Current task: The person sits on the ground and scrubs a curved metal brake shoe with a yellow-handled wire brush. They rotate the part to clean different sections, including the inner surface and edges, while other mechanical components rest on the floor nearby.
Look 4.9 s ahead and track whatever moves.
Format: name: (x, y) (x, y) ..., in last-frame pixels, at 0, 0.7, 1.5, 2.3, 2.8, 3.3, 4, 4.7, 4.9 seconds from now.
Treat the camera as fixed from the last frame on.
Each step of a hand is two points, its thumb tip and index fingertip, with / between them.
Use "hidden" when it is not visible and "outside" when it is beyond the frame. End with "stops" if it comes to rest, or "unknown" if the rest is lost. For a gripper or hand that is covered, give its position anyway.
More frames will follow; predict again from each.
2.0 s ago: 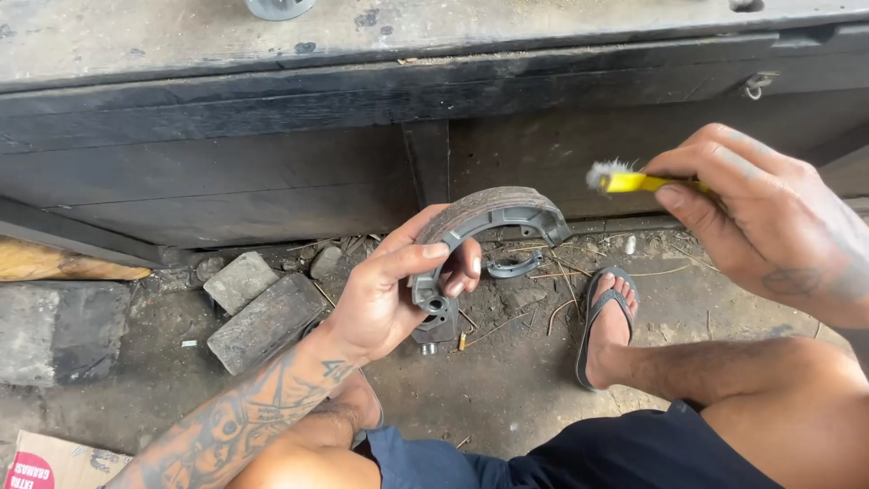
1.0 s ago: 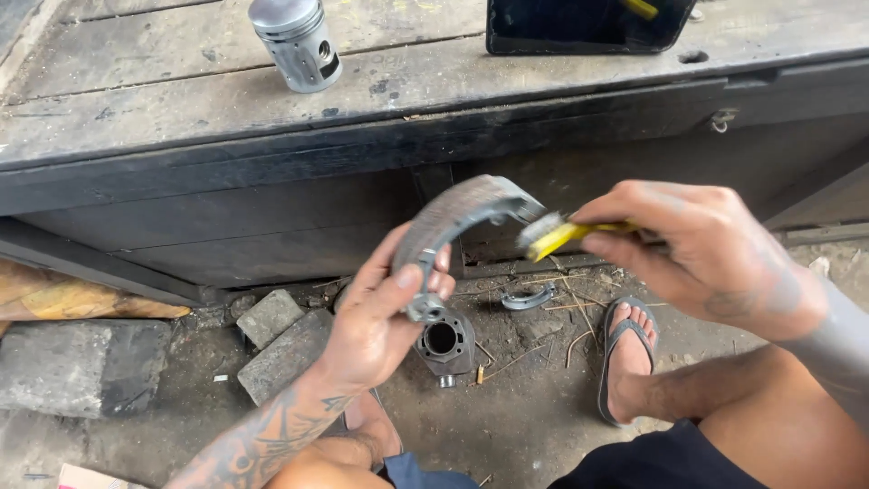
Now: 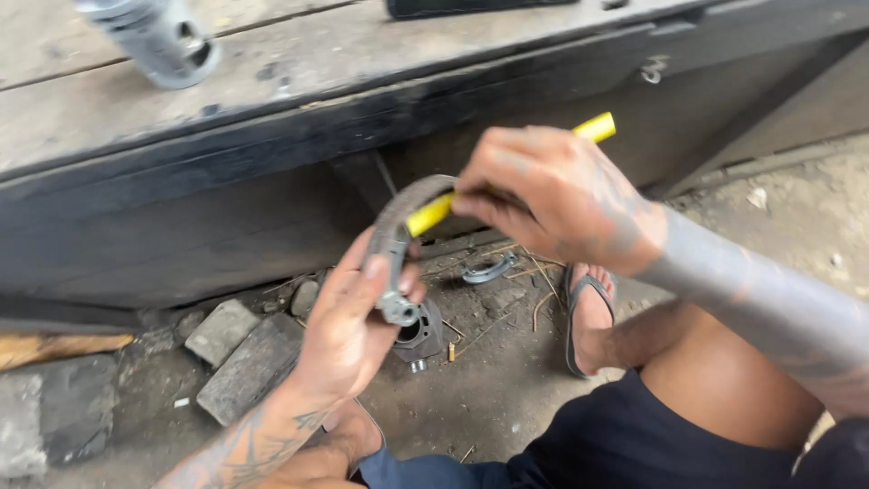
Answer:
curved metal brake shoe: (394, 228) (398, 242) (390, 271) (398, 229) (379, 216) (377, 216) (388, 227) (389, 235) (393, 235)
yellow-handled wire brush: (502, 174) (485, 209) (462, 227) (489, 187) (519, 157) (513, 160) (507, 241) (523, 238) (524, 246)
left hand: (383, 265)/(409, 225) (383, 242)/(425, 229) (385, 250)/(422, 229) (383, 240)/(418, 200) (359, 245)/(396, 206) (362, 254)/(389, 204) (375, 281)/(392, 214) (375, 272)/(396, 204) (373, 267)/(395, 210)
right hand: (456, 204)/(466, 191) (440, 243)/(461, 259) (414, 309)/(438, 284) (435, 230)/(455, 227) (453, 178)/(467, 176) (457, 160)/(465, 156) (453, 251)/(449, 255) (461, 270)/(466, 277) (459, 283)/(468, 285)

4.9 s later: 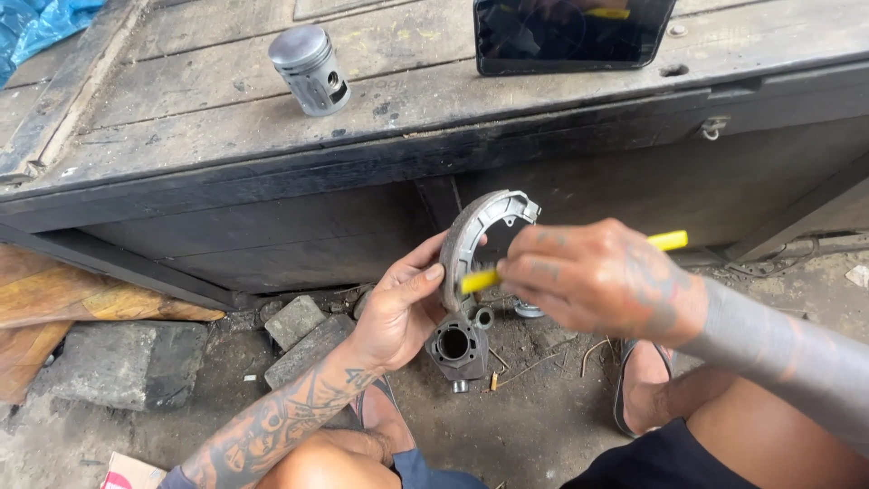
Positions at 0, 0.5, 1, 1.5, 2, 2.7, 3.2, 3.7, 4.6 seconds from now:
curved metal brake shoe: (459, 244) (460, 249) (471, 261) (469, 260) (465, 271) (445, 272) (454, 276) (453, 260) (459, 255)
yellow-handled wire brush: (568, 262) (576, 249) (568, 282) (563, 275) (572, 263) (546, 258) (549, 269) (546, 262) (552, 278)
left hand: (440, 267)/(464, 226) (441, 267)/(465, 237) (450, 274)/(479, 246) (446, 277)/(473, 246) (447, 282)/(475, 255) (425, 282)/(453, 268) (434, 286)/(458, 264) (432, 275)/(458, 250) (433, 274)/(461, 251)
right hand: (509, 285)/(516, 289) (517, 265)/(529, 269) (513, 305)/(521, 312) (510, 303)/(516, 307) (517, 285)/(526, 280) (513, 257)/(509, 273) (514, 274)/(515, 286) (485, 282)/(494, 266) (508, 297)/(496, 301)

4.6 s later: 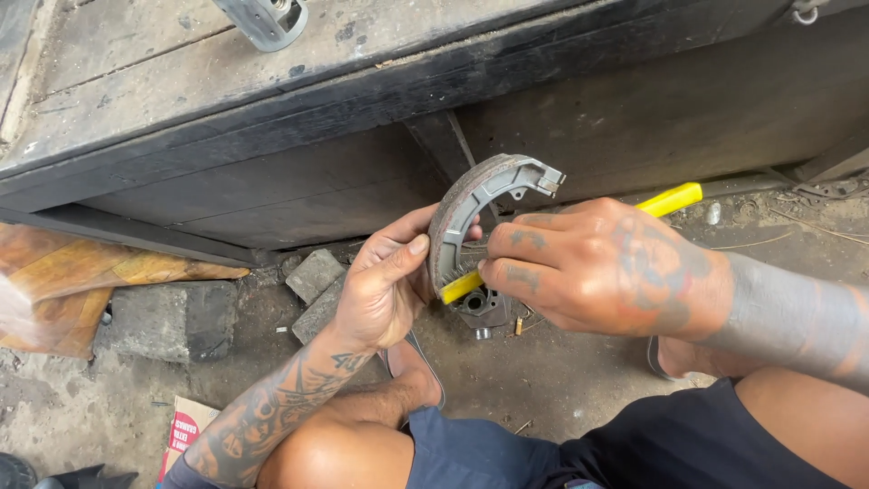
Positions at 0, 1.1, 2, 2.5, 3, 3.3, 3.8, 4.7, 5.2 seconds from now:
curved metal brake shoe: (455, 215) (468, 331) (471, 286) (478, 285) (465, 269) (436, 236) (436, 250) (431, 255) (423, 234)
yellow-handled wire brush: (568, 242) (548, 265) (542, 236) (528, 217) (547, 167) (574, 197) (616, 184) (567, 208) (530, 178)
left hand: (423, 241)/(459, 208) (493, 282)/(521, 280) (459, 278)/(500, 269) (479, 279)/(518, 257) (464, 250)/(501, 239) (418, 234)/(458, 202) (428, 248)/(462, 232) (420, 259)/(455, 230) (413, 243)/(435, 208)
right hand: (512, 268)/(498, 273) (518, 327)/(515, 330) (511, 290)/(522, 271) (508, 265)/(539, 249) (516, 223)/(541, 201) (574, 206)/(534, 171) (547, 196)/(528, 196) (511, 223)/(503, 208) (516, 186)/(513, 167)

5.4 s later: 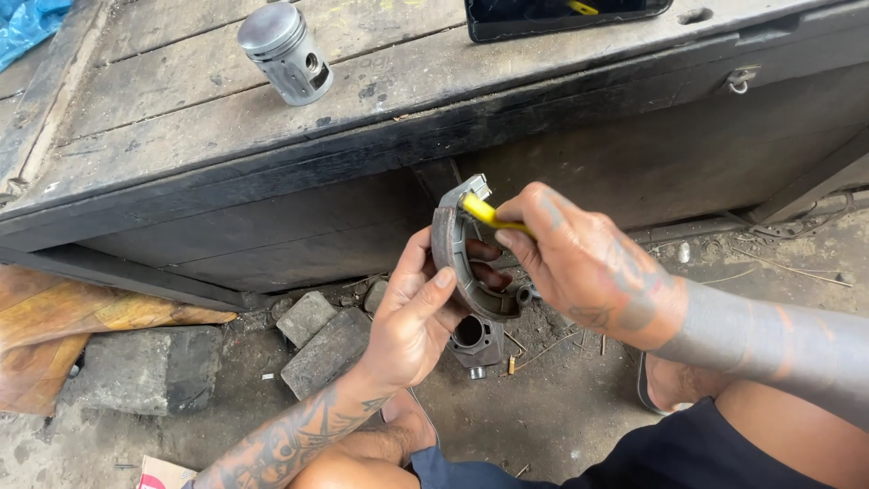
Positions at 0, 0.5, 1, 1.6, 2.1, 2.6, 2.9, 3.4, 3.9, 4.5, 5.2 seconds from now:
curved metal brake shoe: (451, 261) (456, 258) (450, 264) (449, 275) (448, 299) (437, 306) (449, 305) (459, 303) (467, 304) (464, 311) (464, 311)
yellow-handled wire brush: (516, 225) (515, 213) (510, 211) (508, 219) (539, 245) (583, 190) (554, 261) (531, 266) (533, 264) (526, 269) (527, 271)
left hand: (448, 272)/(461, 230) (453, 271)/(461, 227) (444, 275)/(456, 232) (442, 279)/(458, 242) (435, 300)/(462, 257) (426, 316)/(446, 269) (445, 319)/(461, 261) (458, 313)/(466, 254) (467, 317)/(472, 260) (463, 321)/(470, 266) (462, 319)/(470, 267)
right hand: (505, 240)/(509, 223) (505, 222)/(507, 207) (503, 220)/(506, 207) (496, 227)/(503, 216) (507, 264)/(499, 246) (579, 198)/(572, 174) (543, 268)/(523, 242) (517, 275)/(502, 250) (515, 269)/(501, 250) (515, 278)/(498, 258) (516, 281)/(498, 264)

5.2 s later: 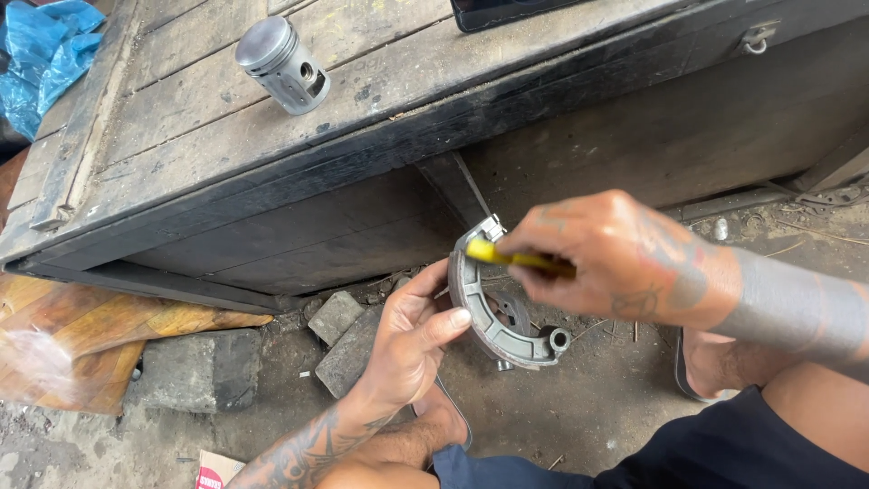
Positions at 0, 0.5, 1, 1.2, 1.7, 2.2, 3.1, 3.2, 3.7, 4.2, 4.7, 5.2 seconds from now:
curved metal brake shoe: (470, 304) (457, 298) (459, 298) (460, 298) (462, 300) (469, 303) (464, 306) (465, 307) (465, 305) (464, 305) (466, 305) (464, 321)
yellow-handled wire brush: (530, 261) (534, 251) (541, 248) (538, 249) (525, 258) (524, 261) (517, 254) (513, 277) (515, 267) (518, 259) (520, 263) (531, 291)
left hand: (466, 313)/(475, 260) (450, 313)/(456, 251) (453, 314)/(457, 254) (457, 312)/(461, 251) (461, 317)/(462, 256) (477, 321)/(472, 264) (466, 323)/(466, 260) (469, 325)/(470, 264) (468, 321)/(471, 265) (465, 322)/(469, 263) (467, 322)/(470, 262) (454, 337)/(463, 273)
right hand: (519, 272)/(499, 256) (522, 263)/(505, 237) (518, 256)/(497, 229) (517, 262)/(493, 231) (514, 268)/(487, 233) (512, 271)/(490, 234) (526, 262)/(490, 226) (520, 288)/(480, 254) (513, 274)/(477, 247) (509, 270)/(480, 236) (512, 271)/(483, 242) (518, 309)/(489, 285)

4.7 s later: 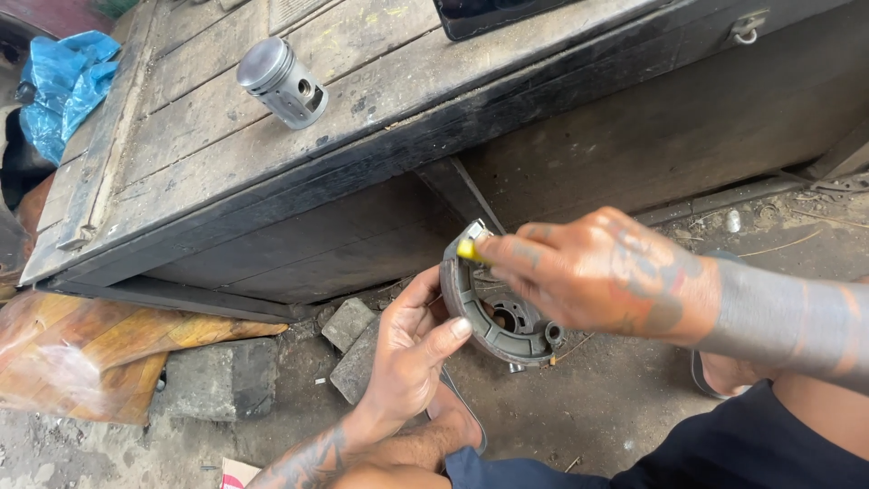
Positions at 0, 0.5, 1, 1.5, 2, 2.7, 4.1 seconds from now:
curved metal brake shoe: (466, 306) (464, 321) (452, 327) (459, 334) (460, 345) (460, 339) (455, 307)
yellow-handled wire brush: (516, 262) (526, 290) (559, 187) (592, 224) (610, 201) (604, 228) (573, 240)
left hand: (466, 321)/(469, 263) (454, 336)/(463, 274) (436, 344)/(444, 281) (452, 343)/(462, 284) (452, 353)/(465, 293) (453, 336)/(461, 285) (465, 327)/(445, 279)
right hand: (509, 270)/(479, 243) (513, 307)/(485, 285) (562, 205)/(538, 165) (541, 257)/(500, 246) (554, 222)/(503, 214) (536, 268)/(503, 254) (528, 250)/(498, 241)

